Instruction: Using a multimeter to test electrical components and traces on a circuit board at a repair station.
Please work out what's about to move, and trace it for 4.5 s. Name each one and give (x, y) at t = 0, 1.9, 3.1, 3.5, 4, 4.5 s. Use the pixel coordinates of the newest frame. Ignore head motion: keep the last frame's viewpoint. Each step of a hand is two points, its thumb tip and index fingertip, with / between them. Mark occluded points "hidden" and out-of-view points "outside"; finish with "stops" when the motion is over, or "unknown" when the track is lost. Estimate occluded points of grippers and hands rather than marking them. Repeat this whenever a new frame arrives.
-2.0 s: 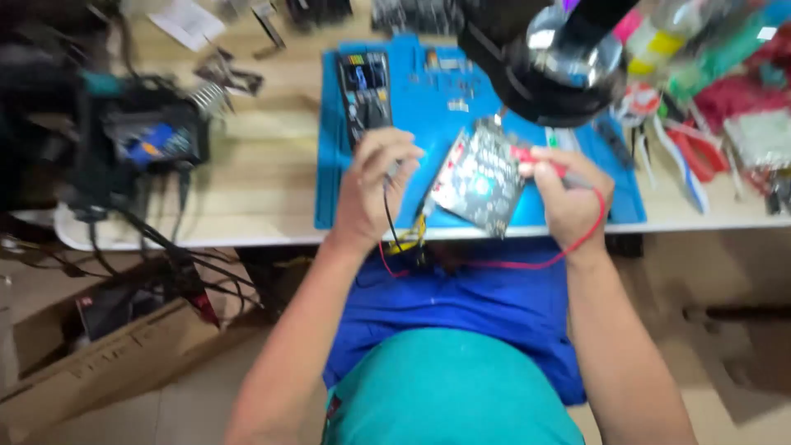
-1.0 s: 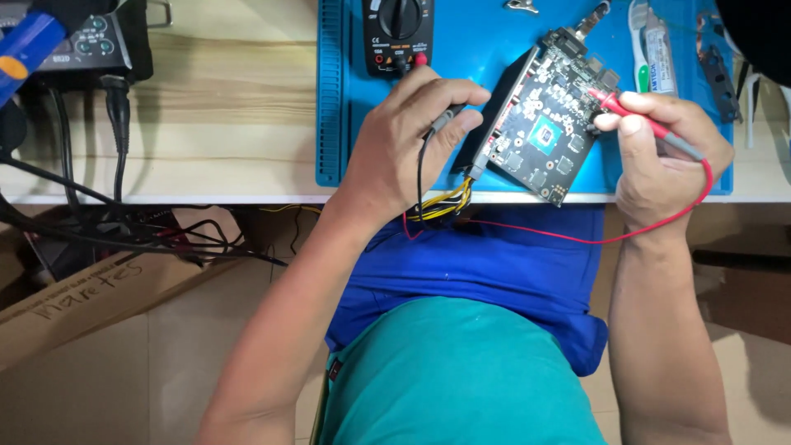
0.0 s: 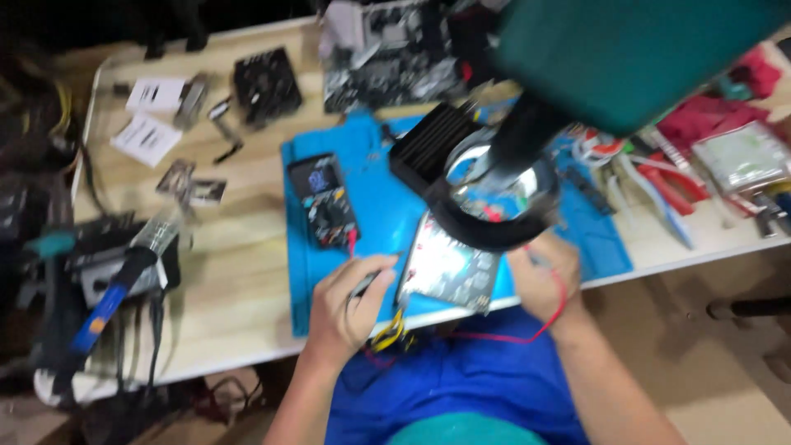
red multimeter probe: (531, 253) hidden (527, 250) (592, 362) (565, 361) (563, 354)
black multimeter probe: (363, 284) (369, 258) (363, 264) (353, 335) (341, 436) (347, 412)
left hand: (391, 272)/(396, 262) (382, 264)/(382, 252) (374, 267)/(385, 248) (355, 333)/(365, 316) (353, 437)/(355, 406) (362, 403)/(367, 378)

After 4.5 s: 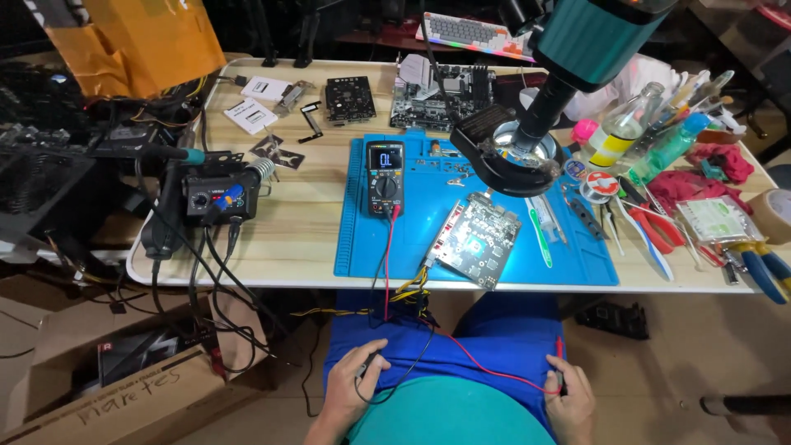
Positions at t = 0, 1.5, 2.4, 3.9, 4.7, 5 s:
red multimeter probe: (560, 362) (517, 234) (508, 232) stops
black multimeter probe: (366, 365) (439, 214) (452, 216) stops
left hand: (380, 357)/(386, 341) (460, 221)/(454, 217) (457, 225)/(457, 222) stops
right hand: (553, 372)/(549, 354) (494, 231)/(499, 225) (486, 232)/(493, 228) stops

